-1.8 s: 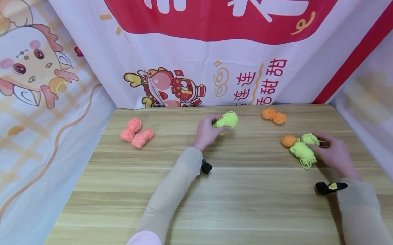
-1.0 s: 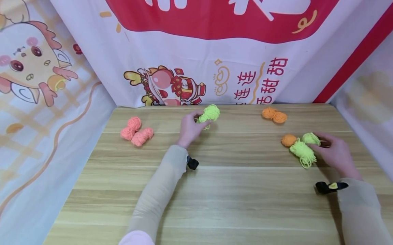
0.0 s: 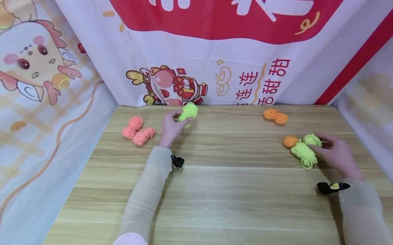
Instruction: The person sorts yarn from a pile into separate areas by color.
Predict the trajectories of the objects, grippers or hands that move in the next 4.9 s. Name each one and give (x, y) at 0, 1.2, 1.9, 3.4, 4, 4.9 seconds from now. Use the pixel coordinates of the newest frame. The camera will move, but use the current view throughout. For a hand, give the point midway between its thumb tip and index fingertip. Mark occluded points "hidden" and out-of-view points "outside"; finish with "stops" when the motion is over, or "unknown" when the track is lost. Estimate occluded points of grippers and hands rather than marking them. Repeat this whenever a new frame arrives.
lime green yarn bundle: (189, 112) (181, 120) (183, 121) stops
small lime green yarn ball: (313, 140) (313, 140) (312, 140) (306, 122) (288, 119) (254, 127)
left hand: (185, 115) (176, 122) stops
right hand: (307, 140) (307, 140) (306, 140) (302, 122) (283, 119) (248, 127)

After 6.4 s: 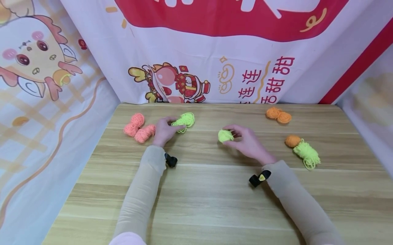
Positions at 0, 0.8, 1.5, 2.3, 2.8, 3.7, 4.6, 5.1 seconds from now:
small lime green yarn ball: (225, 136) (216, 122) (210, 114) (202, 110) (200, 110) (196, 119) (192, 128) (190, 131)
right hand: (220, 136) (212, 123) (205, 114) (197, 110) (194, 110) (191, 119) (188, 128) (186, 131)

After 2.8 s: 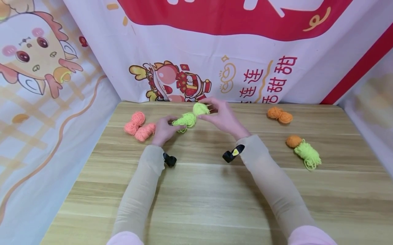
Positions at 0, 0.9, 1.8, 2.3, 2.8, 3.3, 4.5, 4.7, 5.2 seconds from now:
small lime green yarn ball: (201, 110) (197, 118) (193, 128) (191, 130) stops
right hand: (195, 110) (191, 118) (189, 127) (186, 130) (186, 131) (188, 130) (196, 125) (199, 125) (210, 126)

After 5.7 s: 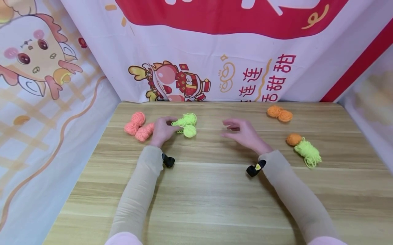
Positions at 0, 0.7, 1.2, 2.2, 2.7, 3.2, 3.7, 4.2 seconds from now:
right hand: (220, 128) (230, 131) (237, 131) (249, 132) (260, 131) (273, 128) (288, 128) (297, 129)

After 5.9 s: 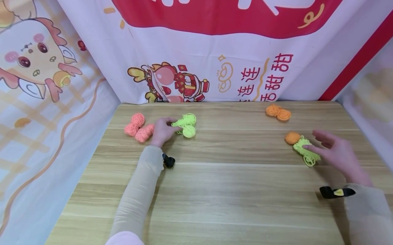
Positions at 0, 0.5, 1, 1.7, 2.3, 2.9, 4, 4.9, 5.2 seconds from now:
loose lime green yarn skein: (306, 150) (306, 150) (307, 147) (308, 146) (310, 144) (310, 142) (301, 136) (289, 136) (285, 136)
right hand: (305, 138) (301, 143) (299, 144) (300, 144) (303, 142) (303, 141) (294, 135) (282, 135) (277, 135)

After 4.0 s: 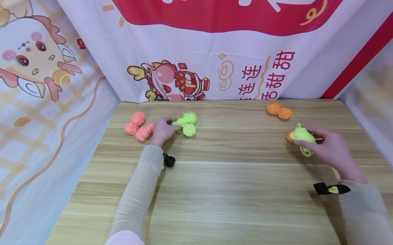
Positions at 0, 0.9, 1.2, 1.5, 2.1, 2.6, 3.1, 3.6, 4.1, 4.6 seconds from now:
loose lime green yarn skein: (303, 137) (290, 137) (286, 137) (283, 137) (275, 140) (272, 142) (269, 141) (267, 140) stops
right hand: (295, 134) (283, 134) (278, 134) (274, 135) (267, 138) (263, 139) (261, 138) (259, 138) stops

